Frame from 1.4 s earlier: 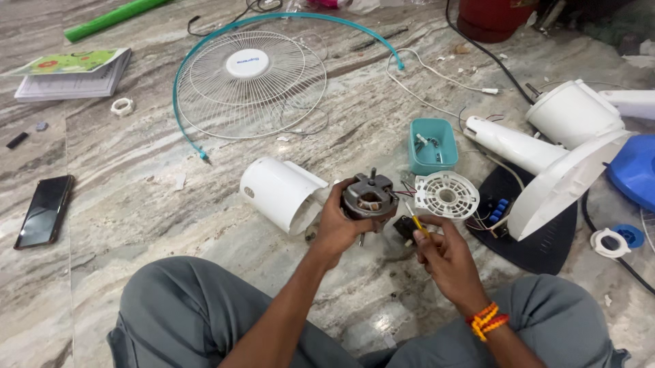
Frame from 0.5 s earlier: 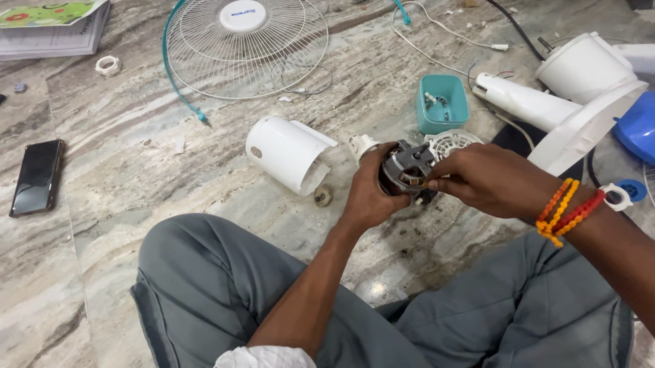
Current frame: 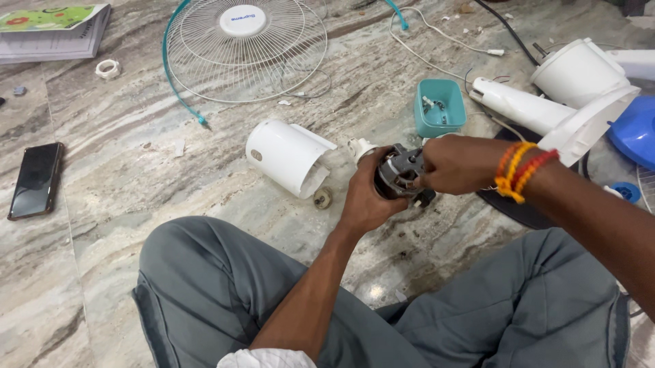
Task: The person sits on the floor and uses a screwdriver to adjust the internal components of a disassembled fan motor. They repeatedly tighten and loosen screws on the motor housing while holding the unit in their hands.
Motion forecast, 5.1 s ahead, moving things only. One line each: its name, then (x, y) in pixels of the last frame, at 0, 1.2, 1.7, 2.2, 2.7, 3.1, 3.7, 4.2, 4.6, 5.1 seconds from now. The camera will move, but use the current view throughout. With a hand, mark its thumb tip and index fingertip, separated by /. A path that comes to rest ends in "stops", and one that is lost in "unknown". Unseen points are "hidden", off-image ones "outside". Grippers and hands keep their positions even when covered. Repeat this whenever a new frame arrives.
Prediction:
grey metal fan motor: (399, 173) (395, 174) (403, 175) (405, 179) (402, 179) (401, 177) (401, 182) (386, 168) (390, 165) (386, 160)
yellow-handled screwdriver: hidden hidden hidden hidden (424, 192) (420, 189) (413, 185) (408, 181) (472, 189) (454, 190)
left hand: (408, 201)/(389, 147) (406, 203)/(384, 150) (413, 203)/(392, 152) (411, 204)/(390, 155) (410, 205)/(389, 152) (410, 203)/(389, 151) (414, 208)/(393, 154) (400, 187)/(371, 148) (405, 187)/(376, 149) (400, 185)/(373, 142)
right hand: (418, 185)/(443, 187) (443, 186)/(447, 185) (435, 202)/(442, 205) (445, 196)/(456, 191) (436, 202)/(439, 213) (423, 196)/(436, 197) (445, 193)/(461, 185) (418, 188)/(433, 190) (452, 187)/(455, 207) (433, 189)/(432, 192)

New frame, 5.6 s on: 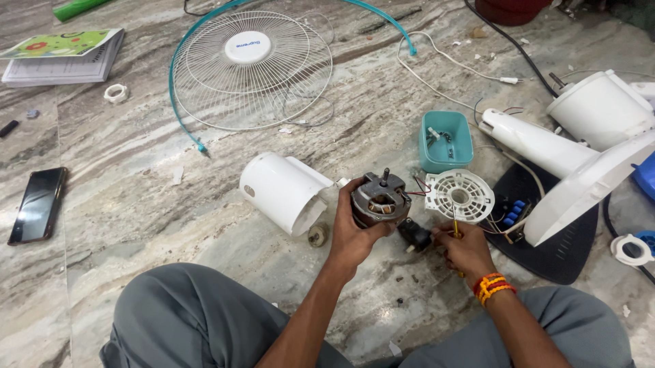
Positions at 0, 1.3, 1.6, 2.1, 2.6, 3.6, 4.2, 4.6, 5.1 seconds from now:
grey metal fan motor: (380, 200) (370, 197) (360, 198) (387, 213) (395, 226) (389, 226) (394, 225) (391, 227) (396, 233)
yellow-handled screwdriver: (455, 228) (453, 223) (463, 254) (478, 242) (458, 225) (453, 221) (455, 219) (443, 216) (435, 213)
black plastic gearbox with white peg: (413, 234) (417, 232) (432, 229) (448, 215) (421, 202) (394, 214) (402, 214) (394, 219) (402, 226)
left hand: (392, 231)/(365, 181) (383, 225)/(353, 180) (371, 218)/(342, 184) (401, 242)/(372, 188) (404, 254)/(378, 202) (400, 250)/(371, 198) (407, 251)/(376, 201) (402, 255)/(368, 202) (398, 263)/(381, 203)
right hand: (435, 231)/(433, 232) (432, 225)/(435, 227) (455, 220)/(453, 230) (481, 211)/(477, 223) (455, 197)/(450, 207) (422, 223)/(427, 204) (431, 233)/(430, 200) (412, 226)/(423, 206) (425, 236)/(420, 206)

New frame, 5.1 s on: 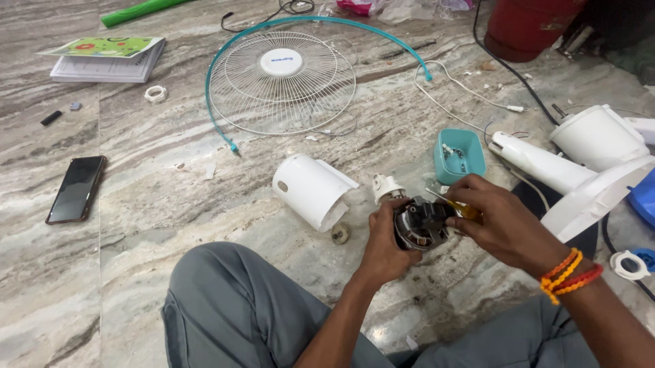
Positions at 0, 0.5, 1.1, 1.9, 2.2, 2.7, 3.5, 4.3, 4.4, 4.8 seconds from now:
grey metal fan motor: (418, 227) (415, 227) (408, 220) (410, 221) (411, 220) (411, 219) (412, 217) (408, 221) stops
yellow-handled screwdriver: (457, 206) (451, 203) (439, 195) (436, 193) (436, 194) (445, 195) (493, 269) (456, 251) stops
black plastic gearbox with white peg: (430, 215) (427, 213) (418, 211) (417, 211) (417, 210) (423, 209) (421, 206) (416, 212) (413, 210) (407, 207)
left hand: (418, 254)/(404, 200) (415, 253)/(403, 199) (423, 243)/(405, 190) (436, 243)/(410, 194) (435, 240)/(409, 194) (436, 240)/(409, 195) (433, 239)/(406, 192) (422, 244)/(398, 196) (416, 242)/(398, 195) (409, 235)/(403, 190)
right hand: (448, 227)/(443, 200) (443, 221)/(433, 198) (428, 217)/(421, 195) (430, 217)/(423, 195) (429, 215)/(421, 194) (431, 217)/(427, 194) (482, 246)/(478, 244) (457, 261)/(461, 260) stops

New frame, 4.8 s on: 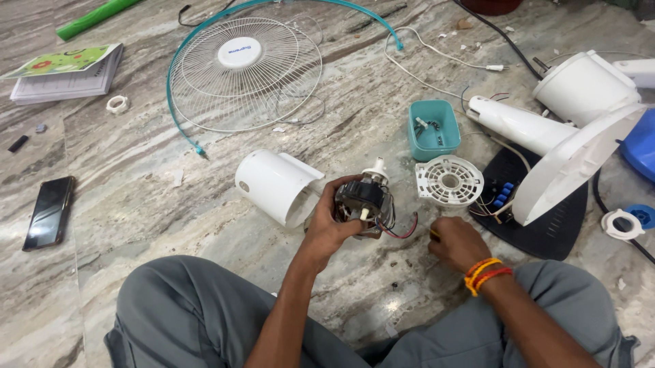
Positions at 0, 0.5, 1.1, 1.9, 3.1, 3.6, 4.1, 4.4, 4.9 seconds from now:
grey metal fan motor: (361, 208) (365, 208) (364, 210) (364, 208) (362, 209) (357, 202) (364, 210) (367, 215) (373, 218)
yellow-handled screwdriver: (434, 235) (438, 188) (409, 186) (409, 188) (432, 188) (434, 189) (442, 175) (443, 168) (428, 178)
black plastic gearbox with white peg: (362, 195) (364, 197) (366, 197) (364, 195) (363, 197) (357, 187) (362, 198) (368, 203) (374, 208)
left hand: (365, 225)/(358, 178) (361, 226)/(361, 177) (362, 226)/(362, 177) (360, 223)/(362, 177) (358, 225)/(361, 177) (356, 215)/(346, 184) (362, 227)/(353, 179) (362, 233)/(361, 181) (368, 236)/(370, 182)
right hand: (432, 246)/(439, 242) (413, 203)/(411, 196) (391, 204)/(390, 196) (389, 204)/(388, 198) (434, 199)/(435, 179) (434, 200)/(438, 185) (442, 184)/(446, 156) (445, 169)/(460, 134) (424, 188)/(430, 154)

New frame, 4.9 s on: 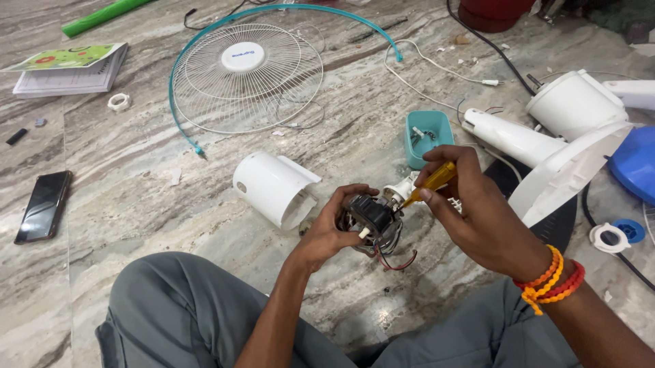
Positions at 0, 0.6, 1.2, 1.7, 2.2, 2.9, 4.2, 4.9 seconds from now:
yellow-handled screwdriver: (428, 185) (420, 184) (405, 185) (403, 189) (405, 191) (400, 191) stops
right hand: (424, 195)/(431, 162) (415, 193)/(419, 158) (405, 187)/(397, 146) (398, 179)/(395, 154) (404, 185)/(406, 160) (406, 188)/(403, 160) (407, 184)/(407, 164) (405, 189)/(408, 163)

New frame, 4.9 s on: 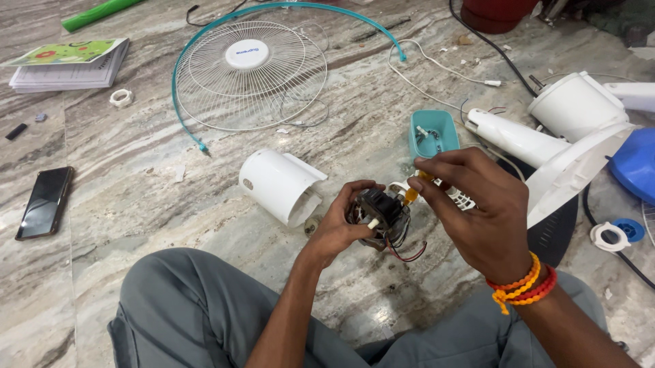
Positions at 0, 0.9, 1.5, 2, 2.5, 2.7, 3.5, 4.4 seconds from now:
right hand: (416, 185)/(420, 159) (421, 180)/(418, 159) (411, 186)/(415, 158) (421, 179)/(416, 152) (414, 174)/(416, 144) (421, 177)/(421, 147) (414, 181)/(415, 150) (414, 179)/(417, 153)

